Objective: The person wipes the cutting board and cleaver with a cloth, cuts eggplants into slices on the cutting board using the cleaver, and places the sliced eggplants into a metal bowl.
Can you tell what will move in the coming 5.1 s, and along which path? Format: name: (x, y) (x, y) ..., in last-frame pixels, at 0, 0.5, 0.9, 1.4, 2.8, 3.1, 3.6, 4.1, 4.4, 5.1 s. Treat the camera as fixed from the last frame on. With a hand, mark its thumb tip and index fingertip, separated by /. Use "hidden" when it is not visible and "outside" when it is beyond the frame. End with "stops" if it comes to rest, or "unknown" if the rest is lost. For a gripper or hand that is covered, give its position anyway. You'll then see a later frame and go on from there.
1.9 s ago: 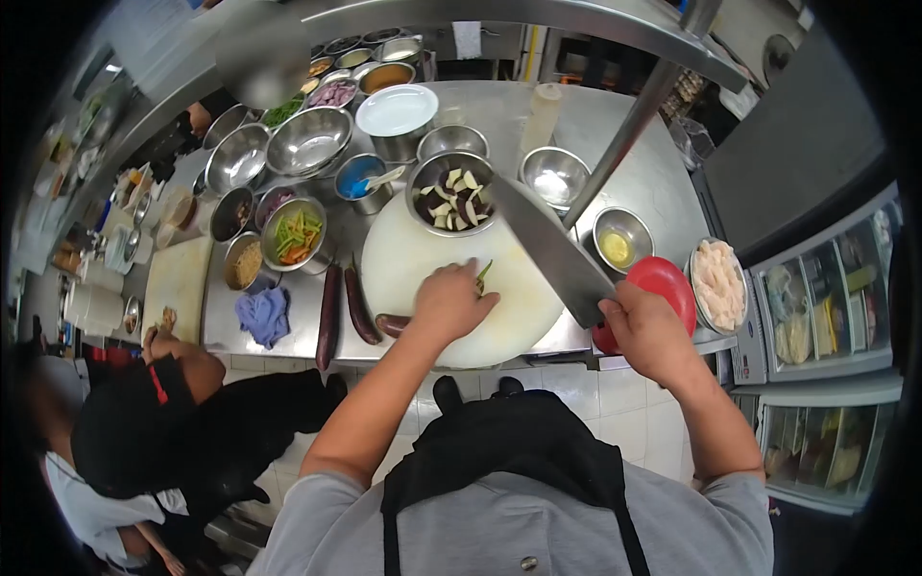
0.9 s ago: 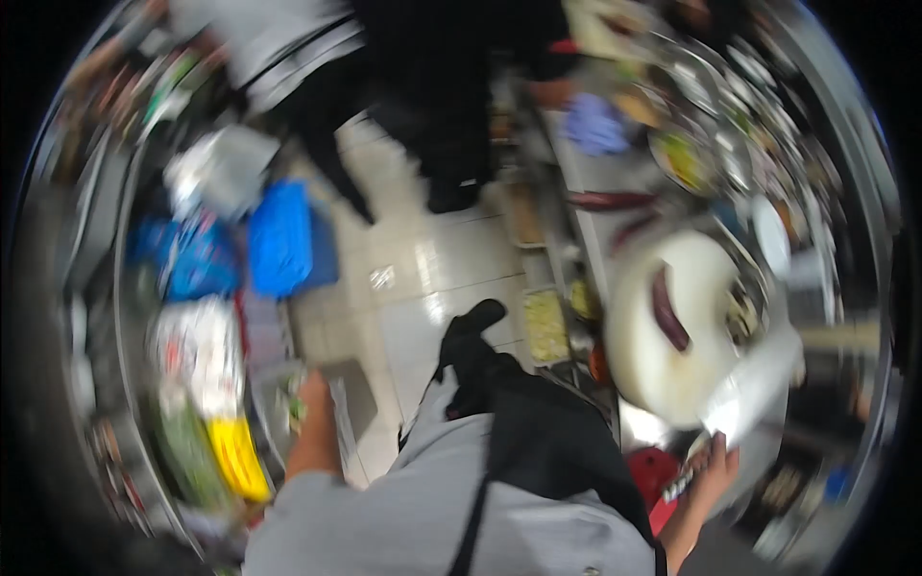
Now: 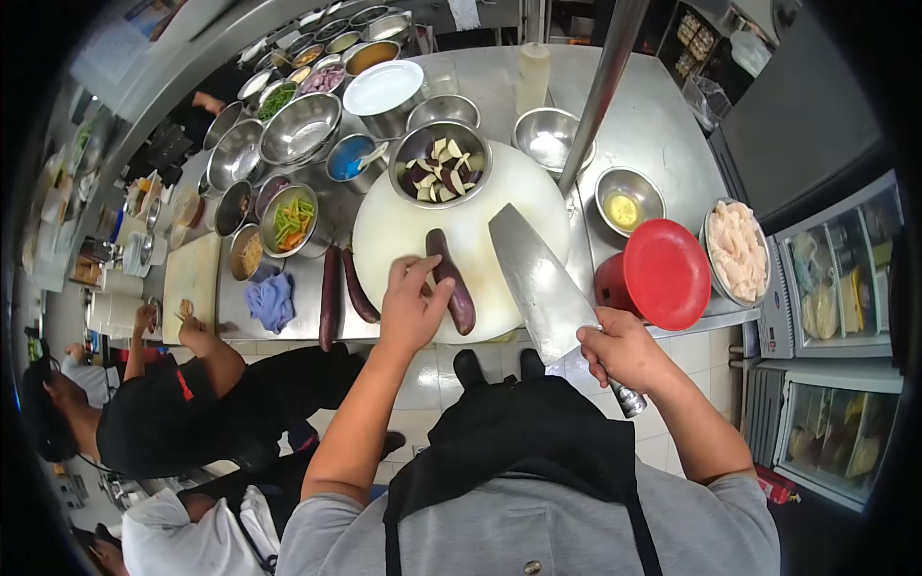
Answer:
steel cleaver: (550, 295) (506, 293) (491, 290) (497, 292) (471, 295) (459, 284) (457, 282) (498, 315) (512, 301) (562, 263)
long purple eggplant: (451, 281) (455, 285) (466, 285) (460, 296) (470, 304) (468, 302) (458, 299) (468, 285) (472, 276) (492, 256)
left hand: (452, 283)/(439, 260) (451, 292)/(442, 270) (459, 296)/(458, 270) (439, 307)/(443, 280) (470, 315)/(456, 288) (466, 313)/(452, 288) (456, 316)/(450, 293) (454, 317)/(450, 298) (457, 300)/(460, 282) (477, 263)/(475, 226)
right hand: (579, 333)/(591, 346) (549, 327)/(570, 334) (531, 328)/(553, 331) (537, 334)/(557, 337) (527, 347)/(532, 338) (501, 333)/(507, 325) (506, 320)/(513, 310) (558, 373)/(560, 362) (580, 349)/(583, 340) (615, 327)/(628, 326)

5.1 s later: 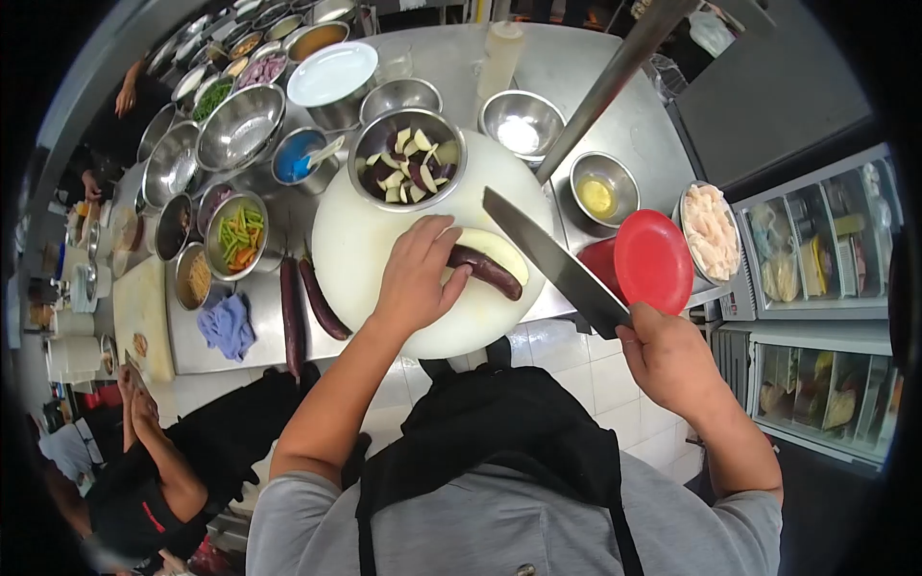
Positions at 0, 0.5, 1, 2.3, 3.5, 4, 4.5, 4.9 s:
steel cleaver: (565, 271) (557, 293) (510, 290) (492, 285) (466, 289) (448, 289) (485, 282) (486, 278)
long purple eggplant: (475, 259) (447, 292) (432, 283) (438, 289) (423, 296) (412, 297) (439, 287) (436, 282)
left hand: (462, 270)/(459, 230) (452, 288)/(435, 275) (432, 300)/(422, 267) (435, 301)/(448, 283) (424, 307)/(423, 291) (416, 311)/(405, 283) (440, 306)/(432, 278) (428, 301)/(424, 280)
right hand: (624, 335)/(638, 333) (606, 341)/(620, 341) (563, 328)/(575, 326) (567, 331)/(566, 322) (551, 334)/(546, 321) (520, 323)/(518, 315) (560, 317)/(556, 310) (575, 317)/(570, 309)

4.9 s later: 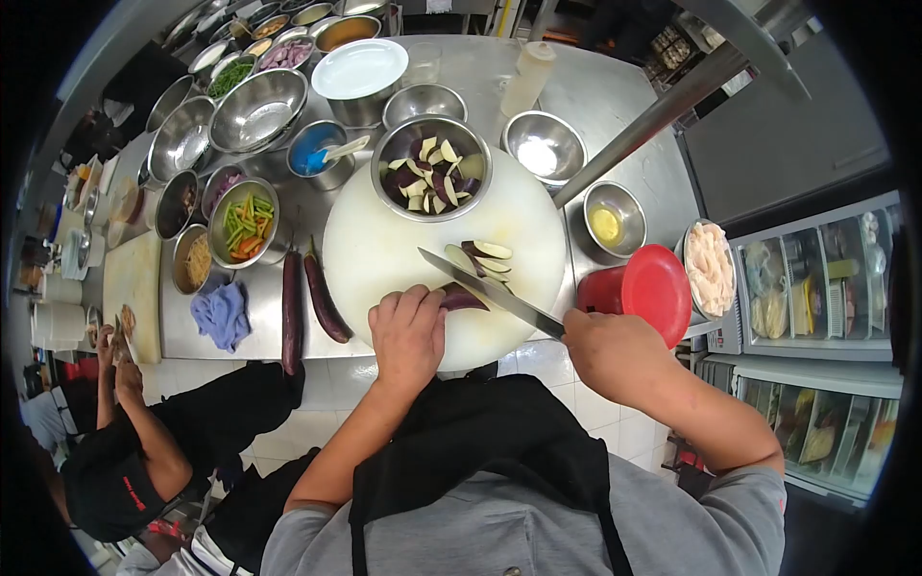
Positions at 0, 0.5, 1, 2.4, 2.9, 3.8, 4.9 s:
steel cleaver: (504, 298) (470, 291) (454, 292) (451, 312) (435, 314) (446, 331) (568, 309)
long purple eggplant: (451, 297) (441, 298) (438, 305) (421, 318) (420, 319) (412, 321) hidden
bunch of eggplant slices: (483, 264) (483, 264) (483, 264) (483, 264) (483, 264) (483, 264) (496, 286)
left hand: (440, 314)/(440, 293) (430, 316)/(436, 295) (430, 318)/(435, 300) (414, 333)/(422, 311) (409, 336)/(414, 323) (406, 337)/(412, 330) (457, 287)/(449, 255)
right hand: (586, 344)/(582, 336) (546, 321)/(544, 315) (528, 320)/(525, 313) (528, 343)/(527, 337) (518, 347)/(514, 338) (526, 367)/(522, 356) (590, 361)/(591, 376)

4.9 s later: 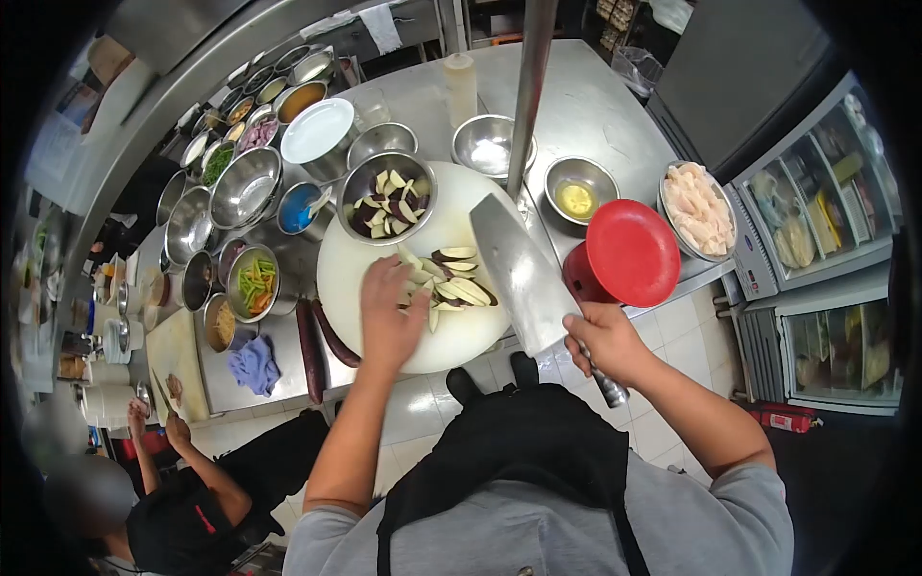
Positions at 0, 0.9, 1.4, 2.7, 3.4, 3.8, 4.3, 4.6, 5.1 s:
steel cleaver: (527, 285) (468, 254) (511, 272) (451, 340) (487, 218) (498, 226) (499, 233) (474, 246) (479, 296)
curved purple eggplant: (333, 338) (333, 338) (333, 338) (333, 338) (333, 338) (333, 338) (333, 338) (317, 330) (417, 316)
bunch of eggplant slices: (449, 281) (414, 200) (392, 199) stops
left hand: (422, 292)/(408, 266) (450, 195)/(439, 172) (391, 299)/(360, 268) (416, 298)/(399, 285) (392, 171)/(381, 158) (402, 174)/(393, 148) (282, 296)/(271, 291) (331, 333)/(313, 334) (421, 339)/(408, 313)
right hand: (563, 330)/(570, 345) (495, 266)/(506, 280) (539, 299)/(552, 310) (479, 349)/(498, 353) (525, 256)/(541, 266) (537, 268)/(556, 280) (544, 275)/(552, 285) (523, 284)/(537, 294) (542, 316)/(559, 314)

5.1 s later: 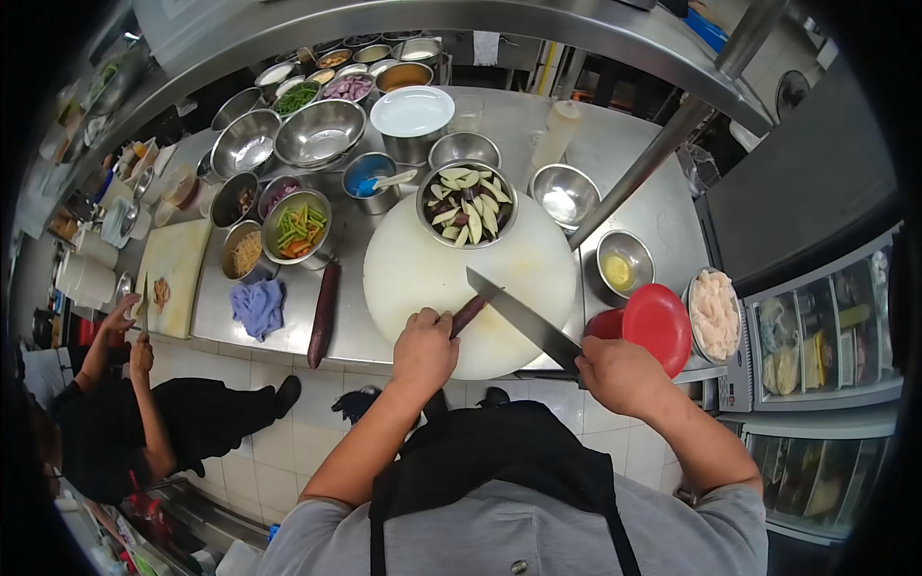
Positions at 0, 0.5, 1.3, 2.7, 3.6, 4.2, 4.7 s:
steel cleaver: (533, 324) (525, 323) (566, 270) (578, 330) (527, 313) (478, 323) (469, 317)
curved purple eggplant: (457, 321) (443, 313) (439, 306) (433, 285) (466, 319) (458, 325) (458, 327)
green eggplant stem: hidden (485, 284) (476, 251) hidden hidden hidden hidden
left hand: (454, 344)/(450, 315) (443, 335)/(439, 309) (498, 271)/(497, 274) (442, 312)/(420, 282) (468, 331)/(469, 317) (455, 346)/(459, 332) (453, 341)/(457, 331)
right hand: (582, 359)/(594, 362) (577, 353)/(585, 354) (601, 306)/(606, 314) (606, 375)/(614, 386) (573, 352)/(589, 356) (527, 358)/(541, 357) (518, 352)/(529, 350)

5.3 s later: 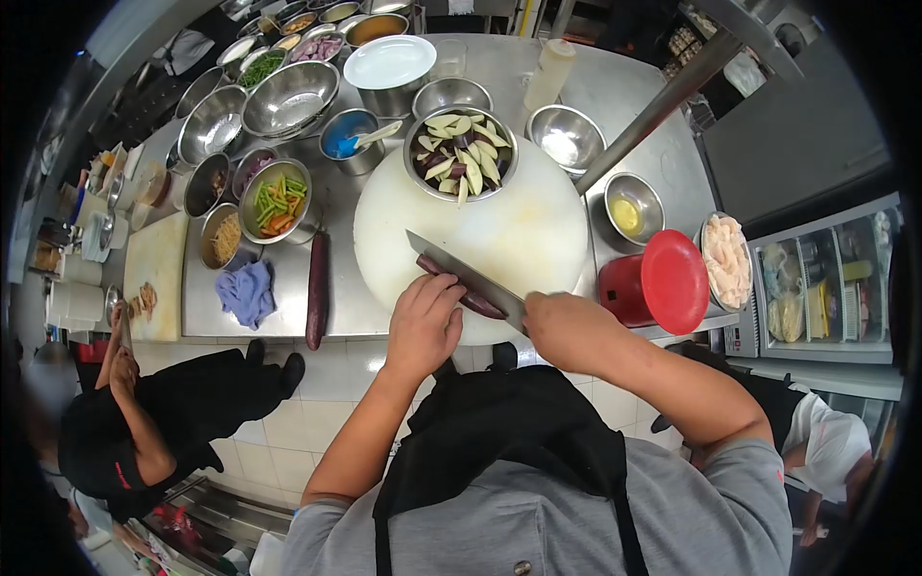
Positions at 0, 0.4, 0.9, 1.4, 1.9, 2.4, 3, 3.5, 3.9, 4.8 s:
steel cleaver: (478, 284) (515, 273) (559, 278) (540, 279) (511, 276) (497, 281) (485, 289) (470, 303) (461, 310) (533, 303)
curved purple eggplant: (462, 291) (462, 287) (480, 285) (482, 286) (481, 293) (476, 292) (457, 295) (446, 300) (437, 303) hidden
bunch of eggplant slices: hidden hidden hidden hidden (471, 246) (471, 246) (471, 246) (471, 246) (471, 246) (517, 271)
left hand: (457, 313)/(462, 293) (454, 316)/(458, 291) (483, 311)/(481, 282) (482, 309)/(483, 282) (472, 306)/(476, 286) (464, 310)/(467, 288) (443, 312)/(443, 293) (433, 318)/(434, 302) (424, 319)/(425, 309) (529, 289)/(503, 238)
right hand: (529, 323)/(543, 321) (576, 318)/(588, 318) (615, 324)/(626, 326) (609, 319)/(608, 313) (582, 317)/(582, 310) (573, 323)/(571, 317) (568, 332)/(566, 324) (549, 343)/(549, 334) (538, 347)/(538, 338) (556, 331)/(568, 339)

